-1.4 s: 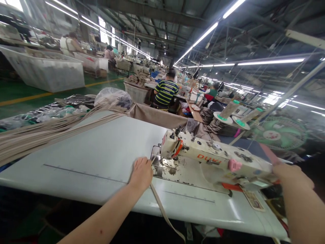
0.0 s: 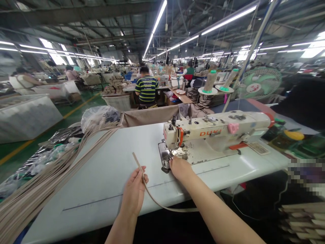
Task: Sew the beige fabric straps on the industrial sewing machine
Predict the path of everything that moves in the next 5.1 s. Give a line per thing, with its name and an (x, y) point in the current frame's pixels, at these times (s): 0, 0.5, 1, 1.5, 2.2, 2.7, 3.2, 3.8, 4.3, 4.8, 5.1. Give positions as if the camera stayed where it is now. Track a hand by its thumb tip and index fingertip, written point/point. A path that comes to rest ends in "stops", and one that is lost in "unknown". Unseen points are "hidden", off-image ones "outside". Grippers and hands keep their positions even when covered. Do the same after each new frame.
beige fabric strap: (151, 196) (158, 200) (166, 203) (165, 202) (165, 201) (166, 188) (176, 172) (175, 169) (177, 167) (175, 165) (175, 165)
black thread snips: (171, 159) (169, 181) (169, 171) (168, 171) (176, 169) (177, 196) (190, 183) (188, 181) (184, 176) (181, 175) (180, 173)
left hand: (144, 170)/(144, 168) (152, 168)/(153, 165) (166, 172)/(166, 167) (167, 174)/(169, 171) (165, 173)/(165, 169) (164, 171)/(166, 168) (184, 200)/(182, 175) (166, 164)/(162, 152) (169, 167)/(166, 153) (171, 167)/(171, 157) (170, 167)/(171, 156)
right hand: (172, 160)/(173, 162) (174, 176)/(173, 180) (174, 172)/(174, 172) (171, 172)/(171, 171) (172, 172)/(177, 175) (171, 194)/(174, 200) (182, 181)/(177, 172) (182, 179)/(177, 170) (180, 175)/(177, 168) (179, 175)/(176, 166) (179, 174)/(176, 165)

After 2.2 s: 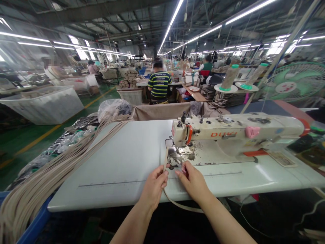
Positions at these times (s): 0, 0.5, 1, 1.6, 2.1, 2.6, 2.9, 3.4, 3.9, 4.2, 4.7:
beige fabric strap: (167, 196) (169, 184) (181, 170) (180, 167) (182, 165) (181, 162) stops
black thread snips: (181, 167) (180, 193) (194, 183) (193, 181) (189, 175) (186, 174) (185, 172) (184, 171) (184, 171) (185, 176) (185, 176)
left hand: (170, 169)/(170, 165) (168, 168)/(171, 164) (186, 199)/(187, 174) (172, 161)/(168, 148) (174, 164)/(172, 150) (176, 164)/(177, 154) (176, 164)/(177, 154) (176, 164)/(177, 153) (176, 164)/(177, 153) (175, 164)/(177, 153) (174, 163)/(177, 155)
right hand: (177, 169)/(181, 173) (174, 191)/(176, 197) (186, 179)/(181, 171) (186, 178)/(182, 168) (185, 174)/(182, 166) (184, 173)/(182, 164) (184, 173)/(182, 163) (184, 172)/(181, 163) (184, 173)/(182, 163) (186, 176)/(182, 165) (185, 176)/(182, 166)

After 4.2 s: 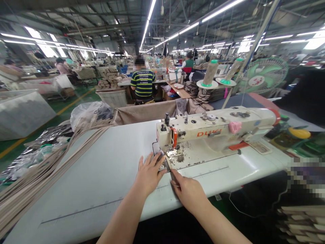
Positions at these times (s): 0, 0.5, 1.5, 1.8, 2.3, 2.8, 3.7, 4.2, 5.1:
beige fabric strap: (170, 166) (170, 166) (173, 174) (178, 186) (178, 186) (178, 186) (181, 196) (176, 194) (164, 173)
black thread snips: (175, 181) (174, 181) (178, 185) (192, 176) (211, 120) (219, 131) (207, 156) (205, 157) (202, 158)
left hand: (164, 169)/(165, 156) (162, 168)/(165, 158) (168, 177)/(169, 164) (168, 177)/(171, 165) (168, 176)/(169, 165) (170, 176)/(170, 165) (174, 180)/(169, 164) stops
right hand: (175, 181)/(171, 169) (175, 181)/(172, 169) (178, 187)/(173, 170) (188, 171)/(183, 170) (206, 119)/(208, 110) (212, 124)/(210, 125) (199, 153)/(198, 160) (197, 153)/(197, 160) (194, 155)/(196, 161)

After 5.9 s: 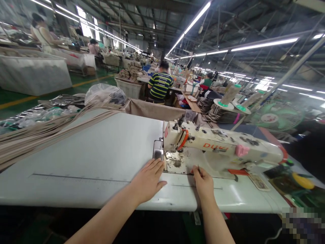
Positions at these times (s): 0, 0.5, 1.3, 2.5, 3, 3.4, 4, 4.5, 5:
beige fabric strap: (165, 152) (165, 138) (165, 134) (155, 129) (150, 136) (152, 143) (144, 165) (139, 179) (125, 192)
left hand: (167, 182)/(167, 163) (165, 173)/(166, 160) (161, 156)/(164, 155) (159, 153)/(160, 155) (159, 157)/(160, 159) (164, 166)/(164, 165) (170, 181)/(165, 165) (171, 186)/(166, 168) (171, 186)/(166, 168)

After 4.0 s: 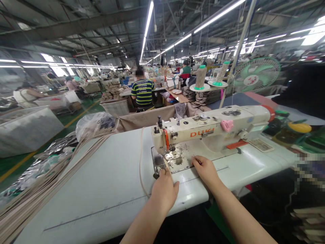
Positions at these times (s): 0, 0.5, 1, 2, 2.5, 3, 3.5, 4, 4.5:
beige fabric strap: (141, 178) (140, 193) (129, 211) (125, 229) (170, 227) (183, 204) (185, 208) (186, 210) (180, 198)
left hand: (176, 181)/(167, 168) (178, 185)/(169, 170) (177, 186)/(168, 170) (177, 190)/(169, 171) (176, 189)/(169, 170) (182, 191)/(180, 189) (190, 200)/(186, 203) (189, 202)/(186, 204) (187, 203)/(185, 202)

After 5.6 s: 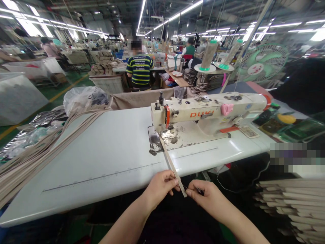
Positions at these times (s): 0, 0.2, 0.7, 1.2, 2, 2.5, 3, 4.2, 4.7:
black thread snips: (200, 192) (198, 200) (185, 211) (189, 185) (178, 177) (186, 169) (188, 177) (182, 175) (216, 178)
left hand: (182, 178)/(180, 182) (180, 177)/(182, 181) (178, 176)/(181, 177) (175, 180)/(177, 184) (173, 182)/(177, 177) (160, 189)/(162, 186) (113, 231)/(122, 206) (161, 152)/(165, 147) (159, 153)/(165, 149)
right hand: (187, 189)/(193, 198) (188, 195)/(191, 204) (189, 210)/(181, 212) (191, 188)/(186, 183) (187, 181)/(181, 176) (189, 173)/(191, 174) (182, 177)/(185, 188) (171, 180)/(173, 184) (210, 172)/(204, 183)

